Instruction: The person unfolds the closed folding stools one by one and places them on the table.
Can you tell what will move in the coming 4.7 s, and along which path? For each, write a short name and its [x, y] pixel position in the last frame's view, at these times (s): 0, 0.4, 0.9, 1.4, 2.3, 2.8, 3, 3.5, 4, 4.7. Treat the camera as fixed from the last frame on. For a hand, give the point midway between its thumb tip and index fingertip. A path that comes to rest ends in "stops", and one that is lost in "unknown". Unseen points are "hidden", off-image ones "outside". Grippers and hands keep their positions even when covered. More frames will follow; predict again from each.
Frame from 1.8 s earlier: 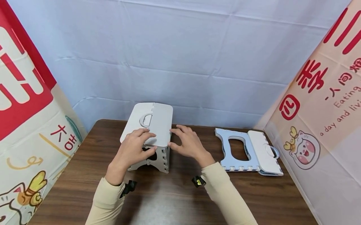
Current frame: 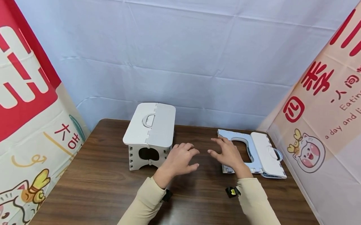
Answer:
left hand: [203, 158] [207, 161] [212, 164] [216, 165] [224, 168] [227, 169] [228, 169] [227, 169] [228, 167] [229, 167]
right hand: [215, 145] [221, 147] [232, 150] [241, 152] [255, 157] [261, 159] [263, 160] [270, 161] [281, 163] [283, 166]

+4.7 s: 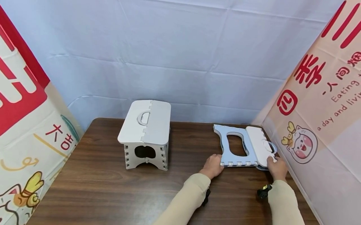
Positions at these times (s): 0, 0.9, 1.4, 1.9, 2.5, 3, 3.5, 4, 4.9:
blue and white folding stool: [248, 148] [248, 147] [247, 147] [247, 147] [246, 145] [246, 143] [246, 140] [245, 138] [241, 136]
right hand: [278, 158] [279, 159] [280, 160] [281, 159] [281, 153] [282, 149] [281, 145] [280, 142] [276, 136]

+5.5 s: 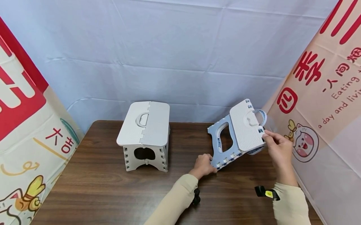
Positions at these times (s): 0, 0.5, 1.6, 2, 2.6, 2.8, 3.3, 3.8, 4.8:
blue and white folding stool: [237, 134] [234, 133] [224, 131] [221, 131] [220, 131] stops
left hand: [219, 165] [219, 165] [217, 165] [217, 165] [217, 165] [216, 164] [218, 157] [220, 154] [221, 153]
right hand: [269, 132] [263, 130] [243, 126] [237, 126] [235, 126] stops

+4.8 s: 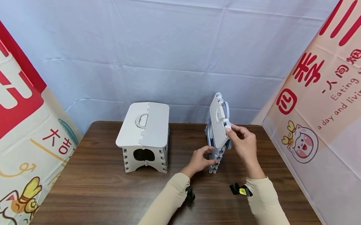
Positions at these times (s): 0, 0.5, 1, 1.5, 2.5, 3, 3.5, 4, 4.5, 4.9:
right hand: [233, 127] [236, 130] [236, 138] [232, 144] [223, 151] [223, 150] [224, 150] [225, 150] [230, 151] [231, 152]

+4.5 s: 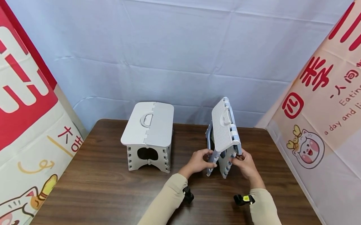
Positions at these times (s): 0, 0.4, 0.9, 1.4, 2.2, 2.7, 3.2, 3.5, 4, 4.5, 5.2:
left hand: [220, 159] [218, 159] [217, 160] [216, 160] [214, 160] [212, 161] [211, 160] stops
right hand: [234, 154] [235, 155] [237, 154] [240, 154] stops

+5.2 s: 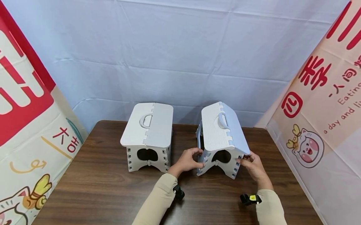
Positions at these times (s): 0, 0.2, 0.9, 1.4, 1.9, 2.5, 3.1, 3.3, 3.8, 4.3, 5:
left hand: [208, 159] [209, 158] [209, 150] [210, 145] [219, 144] [229, 143] stops
right hand: [242, 155] [241, 154] [250, 148] [253, 142] [246, 138] [239, 134] [238, 135] stops

